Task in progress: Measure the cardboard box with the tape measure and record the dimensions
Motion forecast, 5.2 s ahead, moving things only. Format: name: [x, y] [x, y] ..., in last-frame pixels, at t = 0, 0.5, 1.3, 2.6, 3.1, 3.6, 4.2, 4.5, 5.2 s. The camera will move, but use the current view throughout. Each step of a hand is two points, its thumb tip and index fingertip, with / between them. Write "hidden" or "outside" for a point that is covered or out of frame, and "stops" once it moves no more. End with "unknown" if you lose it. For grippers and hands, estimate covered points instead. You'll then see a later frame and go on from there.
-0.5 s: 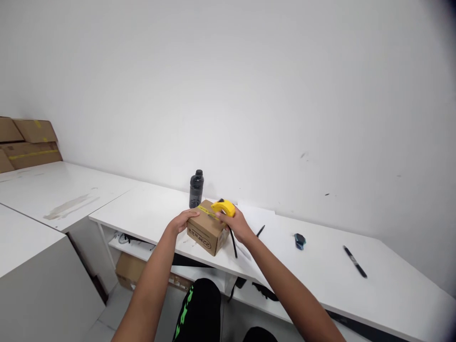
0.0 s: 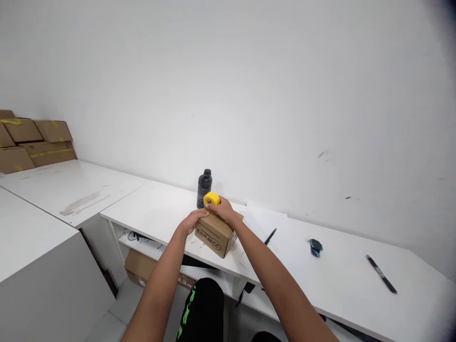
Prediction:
yellow tape measure: [212, 199] [213, 201] [230, 209] [252, 224] [251, 227] [247, 230] [251, 225] [257, 231] [256, 232]
small cardboard box with yellow tape: [217, 231] [219, 230] [219, 230] [221, 227] [221, 226] [226, 226] [229, 226] [231, 227] [233, 229]
left hand: [209, 213]/[212, 211] [210, 212]/[210, 206] [211, 211]/[209, 206] [210, 210]/[209, 204] [210, 210]/[208, 203] [212, 215]/[194, 215] [222, 212]/[210, 201] [222, 213]/[215, 205] [224, 214]/[219, 206]
right hand: [208, 205]/[211, 202] [209, 206]/[211, 203] [226, 217]/[227, 212] [245, 230]/[245, 221] [245, 232]/[246, 223] [240, 231]/[244, 224] [246, 230]/[247, 222] [250, 236]/[252, 229] [249, 235]/[251, 229]

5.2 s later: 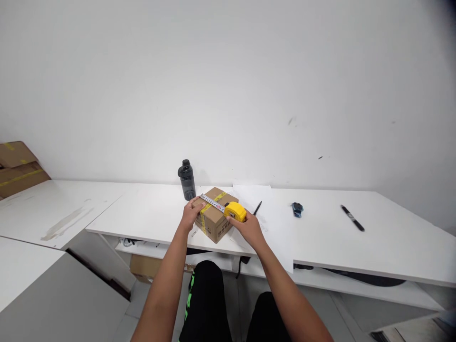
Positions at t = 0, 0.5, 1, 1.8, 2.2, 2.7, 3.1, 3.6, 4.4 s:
yellow tape measure: [236, 212] [246, 208] [220, 215] [217, 215] [211, 207] [214, 209] [212, 209] [212, 210] [239, 253]
small cardboard box with yellow tape: [216, 215] [201, 219] [192, 225] [188, 224] [188, 224] [189, 225] [189, 224] [189, 224] [186, 211]
left hand: [205, 203]/[200, 196] [177, 217]/[172, 212] [166, 220]/[168, 219] [170, 213]/[171, 206] [170, 213]/[167, 205] [171, 213]/[170, 206] [171, 213]/[170, 207] [171, 213]/[170, 206] [220, 247]/[215, 235]
right hand: [228, 217]/[231, 211] [234, 216]/[236, 207] [213, 222]/[213, 212] [212, 223]/[212, 213] [206, 217]/[205, 208] [210, 219]/[210, 210] [208, 218]/[207, 209] [206, 219]/[206, 208] [230, 258]/[240, 242]

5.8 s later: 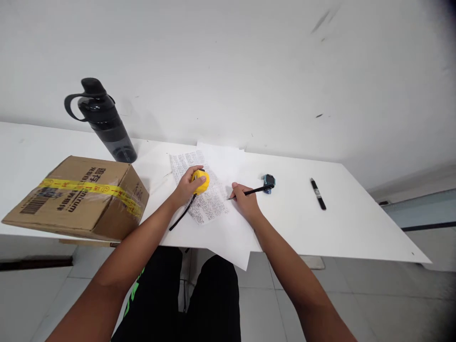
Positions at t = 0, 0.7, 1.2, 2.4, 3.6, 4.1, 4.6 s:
yellow tape measure: [200, 181] [201, 182] [203, 185] [205, 186] [208, 204] [62, 285] [14, 174]
thin black pen: [251, 192] [246, 191] [247, 193] [248, 194] [231, 208] [212, 192] [212, 192]
left hand: [204, 178]/[204, 169] [207, 179]/[206, 174] [209, 181]/[206, 178] [212, 184]/[208, 180] [219, 216]/[214, 193] unknown
right hand: [232, 184]/[230, 198] [227, 192]/[231, 203] [227, 192]/[232, 203] [229, 191]/[234, 203] [222, 197]/[223, 192] unknown

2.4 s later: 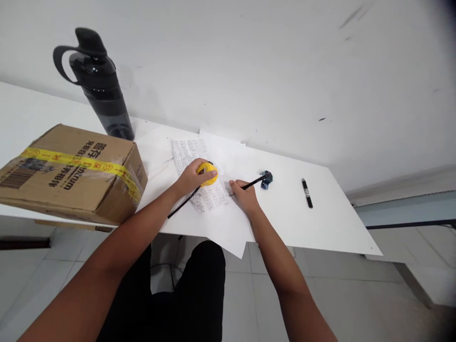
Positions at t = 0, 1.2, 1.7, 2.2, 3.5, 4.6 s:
yellow tape measure: [208, 173] [210, 191] hidden outside outside outside
small cardboard box with yellow tape: [77, 176] [77, 176] [77, 176] hidden [98, 191] [99, 193]
thin black pen: [249, 185] [230, 196] [214, 177] stops
left hand: [216, 172]/[211, 168] [220, 204]/[217, 181] unknown
right hand: [230, 180]/[233, 193] [223, 185]/[223, 181] unknown

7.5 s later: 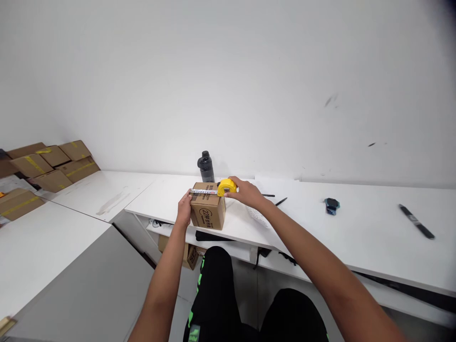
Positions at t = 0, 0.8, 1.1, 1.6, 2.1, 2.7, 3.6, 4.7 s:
yellow tape measure: [227, 187] [228, 187] [228, 186] [227, 184] [223, 188] [227, 188] [205, 180] [210, 186]
left hand: [191, 195]/[191, 189] [191, 196]/[191, 189] [191, 196]/[191, 189] [191, 196]/[192, 189] [192, 196]/[192, 189] [192, 196]/[193, 189] [205, 202]/[191, 197] [202, 186]/[203, 183]
right hand: [225, 194]/[227, 181] [226, 192]/[228, 181] [225, 189]/[229, 182] [225, 185]/[232, 187] [221, 194]/[228, 184] [225, 194]/[232, 184] [202, 184]/[206, 171] [209, 190]/[210, 177]

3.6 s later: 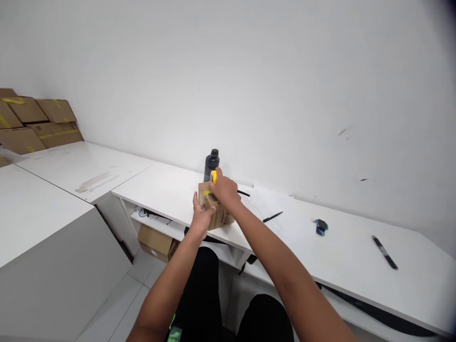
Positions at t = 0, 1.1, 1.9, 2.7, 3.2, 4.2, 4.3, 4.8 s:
yellow tape measure: [214, 178] [219, 185] [235, 197] [238, 201] [237, 212] [227, 226] stops
left hand: [211, 201]/[194, 192] [208, 183]/[209, 181] stops
right hand: [211, 181]/[217, 169] [219, 189]/[221, 176] [234, 203]/[237, 186] [236, 206]/[239, 190] [235, 218]/[238, 202] [227, 232]/[228, 214] stops

